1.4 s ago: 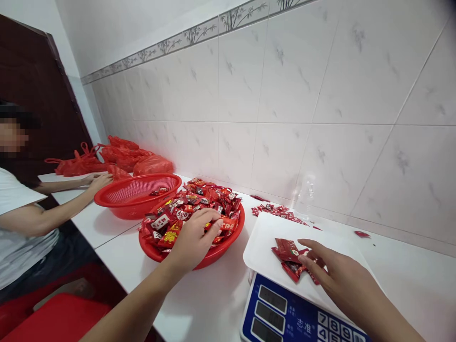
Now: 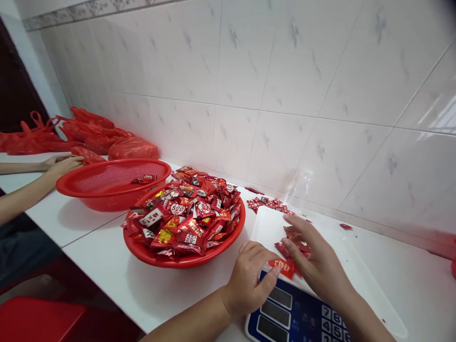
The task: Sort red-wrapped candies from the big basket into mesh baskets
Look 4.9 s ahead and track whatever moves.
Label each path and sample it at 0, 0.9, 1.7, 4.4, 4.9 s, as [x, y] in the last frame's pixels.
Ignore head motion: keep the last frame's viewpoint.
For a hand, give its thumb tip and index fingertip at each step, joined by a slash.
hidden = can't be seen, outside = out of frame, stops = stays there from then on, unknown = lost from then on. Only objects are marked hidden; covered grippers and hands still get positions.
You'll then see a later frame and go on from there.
bunch of red-wrapped candies: [294, 247] [294, 247] [305, 251] hidden hidden
dark red candy with round emblem: hidden [233, 196] [293, 238] hidden hidden
left hand: [278, 270]/[282, 265] [273, 272]/[279, 278] [268, 252]/[273, 258] [267, 260]/[272, 270] [261, 260]/[268, 263]
right hand: [287, 240]/[283, 219] [232, 208]/[229, 212] [296, 225]/[295, 215] unknown

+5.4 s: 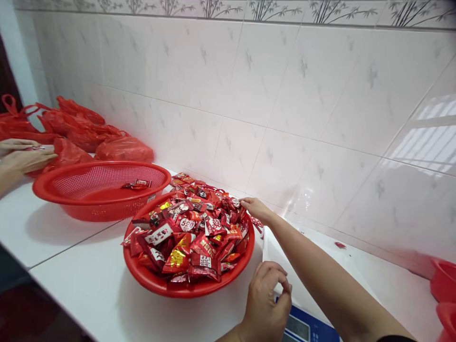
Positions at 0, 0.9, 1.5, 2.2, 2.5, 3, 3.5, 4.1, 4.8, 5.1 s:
red candy with white calligraphy label: hidden hidden [231, 234] [258, 228] [298, 261] [311, 272] stops
red candy with bold black-and-white characters: [204, 262] [204, 262] [204, 262] [204, 262] [204, 262] [204, 262] [227, 238] [303, 241] [305, 282] [306, 284]
left hand: [282, 293]/[291, 296] [283, 295]/[291, 297] [287, 292]/[295, 287] stops

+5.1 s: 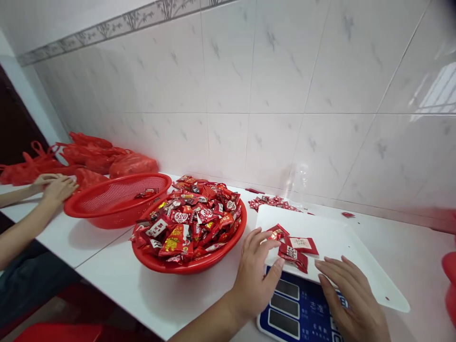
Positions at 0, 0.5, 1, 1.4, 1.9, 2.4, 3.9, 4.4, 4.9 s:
red candy with white calligraphy label: [301, 244] [301, 244] [301, 244] [301, 244] [301, 244] [301, 244] [328, 281] [325, 265] [330, 292]
red candy with white floral emblem: hidden hidden hidden [233, 218] [239, 219] [277, 245] [284, 237] stops
left hand: [279, 260]/[282, 246] [239, 224]/[237, 209] [236, 220]/[239, 217] [227, 208]/[231, 206] [241, 204]/[242, 203] [288, 235]/[279, 236] [326, 270]/[324, 256] [327, 277]/[329, 260] [322, 277]/[337, 285]
right hand: [322, 279]/[315, 266] [329, 285]/[323, 273] [329, 277]/[323, 266] [329, 279]/[323, 268] [330, 277]/[324, 266] [332, 273]/[326, 261] [348, 305]/[348, 293] [336, 303]/[330, 291] [350, 289]/[346, 282]

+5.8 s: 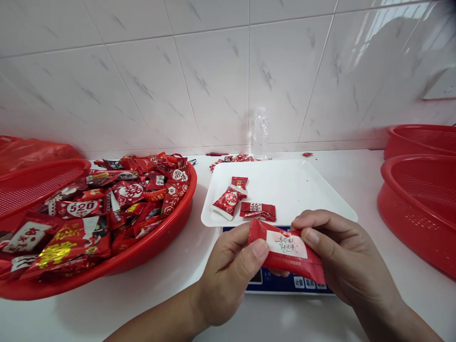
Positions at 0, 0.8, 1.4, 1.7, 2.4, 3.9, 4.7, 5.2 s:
red candy with white calligraphy label: [286, 248] [283, 247] [276, 243] [279, 243] [280, 248] [277, 224] [283, 249] [280, 247]
left hand: [265, 244]/[292, 256] [264, 253]/[288, 248] [272, 263]/[276, 235] [273, 262]/[280, 244] [274, 261]/[281, 248] [263, 246]/[282, 230] [264, 254]/[263, 223] [254, 248]/[246, 217]
right hand: [301, 234]/[297, 226] [298, 255]/[297, 229] [291, 255]/[293, 232] [294, 256]/[296, 239] [294, 247]/[295, 254] [284, 254]/[275, 215] [301, 233]/[276, 220] [299, 249]/[287, 230]

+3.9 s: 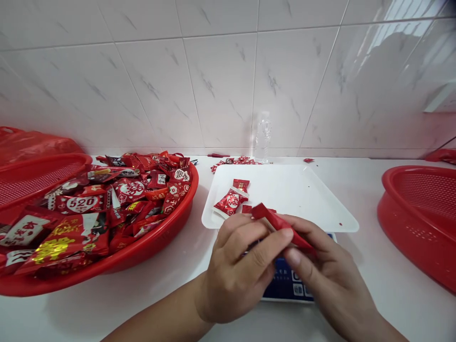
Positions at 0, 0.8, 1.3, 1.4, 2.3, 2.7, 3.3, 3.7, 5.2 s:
red candy with white calligraphy label: [281, 229] [288, 254] [285, 253] [259, 261] [282, 245] [285, 242] [296, 252] [295, 257] [281, 245]
left hand: [265, 250]/[287, 235] [268, 259]/[269, 227] [257, 252]/[251, 220] [252, 233]/[240, 203] [266, 225]/[265, 210] [265, 228]/[265, 224] [286, 279]/[277, 274] [270, 263]/[279, 244] [283, 252]/[270, 210]
right hand: [288, 259]/[279, 219] [306, 238]/[279, 225] [303, 255]/[291, 235] [292, 267]/[282, 260] [305, 240]/[303, 273] [311, 250]/[303, 272] [296, 259]/[293, 238] [307, 272]/[305, 254] [291, 246]/[297, 224]

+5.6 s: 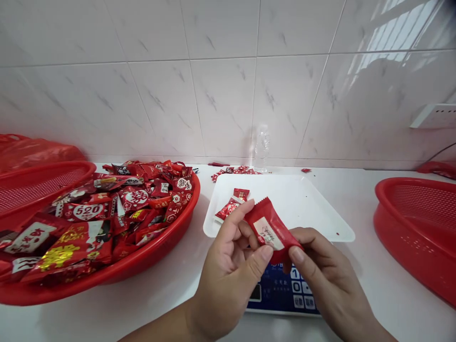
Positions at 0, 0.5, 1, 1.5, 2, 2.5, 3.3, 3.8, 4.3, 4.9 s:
red candy with white calligraphy label: [270, 231] [286, 260] [287, 262] [286, 261] [278, 246] [289, 258] [292, 220] [294, 209] stops
small red candy with gold print: [241, 194] [241, 194] [241, 194] [241, 194] [241, 194] [241, 194] [241, 194] [251, 190] [251, 195] [251, 195]
red candy with white floral emblem: [229, 210] [229, 210] [229, 210] [229, 210] [229, 210] [229, 210] [238, 209] [258, 205] [254, 210] [254, 210]
left hand: [267, 245]/[253, 203] [267, 246]/[266, 251] [264, 252]/[259, 221] [263, 250]/[261, 221] [256, 238]/[263, 228] [262, 252]/[268, 254] [239, 221]/[241, 199] [265, 233]/[266, 201] [191, 213]/[192, 200] [181, 172]/[187, 171]
right hand: [289, 253]/[283, 253] [313, 251]/[301, 259] [311, 246]/[303, 259] [309, 244]/[301, 257] [287, 273]/[289, 238] [299, 268]/[284, 250] [305, 224]/[305, 204] [282, 229]/[272, 214] [285, 236]/[276, 219] [287, 235]/[277, 221]

